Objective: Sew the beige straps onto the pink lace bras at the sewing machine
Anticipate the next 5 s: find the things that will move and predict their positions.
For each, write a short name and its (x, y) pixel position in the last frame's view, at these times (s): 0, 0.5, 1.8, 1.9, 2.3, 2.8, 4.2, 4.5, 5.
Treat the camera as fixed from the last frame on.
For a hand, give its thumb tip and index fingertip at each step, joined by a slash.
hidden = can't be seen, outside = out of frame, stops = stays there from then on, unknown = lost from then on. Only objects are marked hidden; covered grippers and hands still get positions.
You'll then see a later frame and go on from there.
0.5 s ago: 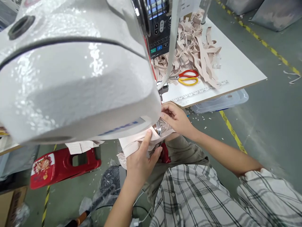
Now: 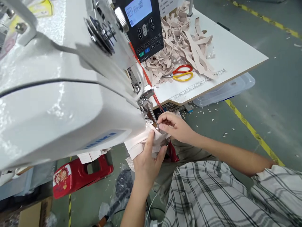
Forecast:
pink lace bra: (146, 140) (150, 139) (168, 140) (169, 141) (168, 142) (204, 151) (203, 162) (192, 142) (187, 135)
beige strap: hidden hidden hidden hidden hidden hidden hidden (200, 58) (193, 86)
left hand: (161, 145)/(152, 131) (166, 149)/(138, 135) (167, 160)/(171, 166) (167, 161)/(172, 167) (166, 162)/(170, 169) (166, 153)/(166, 144) (182, 144)/(182, 146) (189, 140)/(185, 148) (180, 142)/(178, 133)
right hand: (159, 126)/(158, 125) (159, 135)/(159, 127) (179, 154)/(179, 158) (179, 156)/(179, 160) (178, 159)/(180, 160) unknown

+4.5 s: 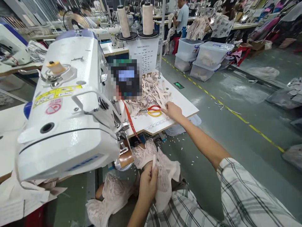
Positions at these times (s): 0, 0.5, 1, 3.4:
pink lace bra: (159, 169) (156, 162) (155, 175) (133, 172)
beige strap: (164, 105) (159, 123) (151, 153) hidden
left hand: (157, 166)/(154, 175) (149, 169)/(148, 160) (152, 170)/(157, 168) (122, 166)/(128, 160)

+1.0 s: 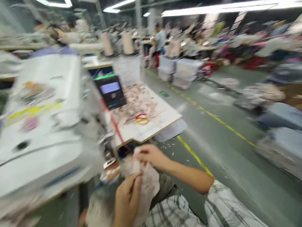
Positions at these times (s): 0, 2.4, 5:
pink lace bra: (142, 183) (119, 184) (116, 188)
left hand: (138, 178)/(143, 176) (107, 179)/(114, 172) (101, 182)/(105, 174)

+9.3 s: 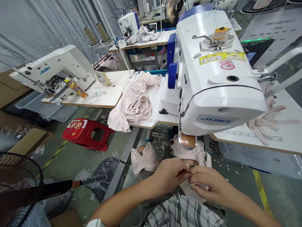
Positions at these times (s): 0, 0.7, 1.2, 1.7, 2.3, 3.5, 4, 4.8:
pink lace bra: (191, 164) (201, 161) (201, 164) (201, 162) (200, 161) (193, 154) (198, 152) (203, 153)
beige strap: (204, 160) (200, 166) (201, 158) (201, 159) (202, 158) (194, 142) hidden hidden
left hand: (188, 172)/(191, 174) (191, 159)/(192, 162) (190, 159)/(193, 161) (195, 160)/(196, 163) (194, 154)/(191, 161) (181, 144)/(188, 141) (185, 143)/(190, 140) (187, 143)/(190, 140)
right hand: (192, 179)/(194, 189) (196, 167)/(190, 170) (202, 157)/(197, 160) (201, 161)/(195, 164) (199, 156)/(195, 158) (196, 148)/(196, 136) (198, 136)/(191, 130) (200, 135)/(193, 129)

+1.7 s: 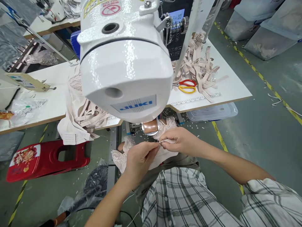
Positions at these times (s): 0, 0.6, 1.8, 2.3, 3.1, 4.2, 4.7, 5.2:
pink lace bra: (163, 145) (163, 144) (156, 139) (160, 136) (164, 135) (166, 142) (146, 150) (156, 145)
beige strap: (163, 142) (164, 140) (155, 127) hidden hidden (157, 129) (137, 136) hidden
left hand: (156, 146)/(159, 147) (155, 140)/(156, 146) (143, 134)/(150, 128) (147, 132)/(151, 127) (148, 131)/(151, 127) (152, 144)/(153, 146) (123, 148)/(123, 150) (140, 146)/(144, 145)
right hand: (163, 143)/(160, 148) (160, 140)/(158, 143) (158, 132)/(156, 120) (157, 119)/(149, 116) (158, 118)/(150, 115) (160, 144)/(165, 150) (131, 139)/(134, 141) (146, 147)/(144, 144)

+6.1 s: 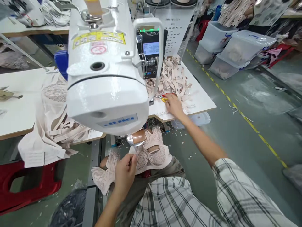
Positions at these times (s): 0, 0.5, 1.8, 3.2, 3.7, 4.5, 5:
red and yellow handled scissors: (163, 99) (169, 137) (147, 162) (167, 104) (167, 104) hidden hidden
pink lace bra: (153, 153) (142, 157) (141, 153) (157, 146) (154, 148) (146, 143) (146, 143)
beige strap: hidden hidden hidden (150, 147) (145, 134) hidden hidden
left hand: (136, 155)/(135, 165) (129, 151)/(133, 155) (130, 152)/(131, 159) (145, 155)/(145, 161) (140, 148)/(143, 143) (134, 141)/(136, 144) (134, 140)/(135, 137)
right hand: (166, 105)/(162, 100) (170, 139)/(167, 131) (148, 165)/(144, 155) (151, 164)/(144, 158) (144, 129)/(148, 129) (137, 121)/(137, 120) (138, 120)/(137, 121)

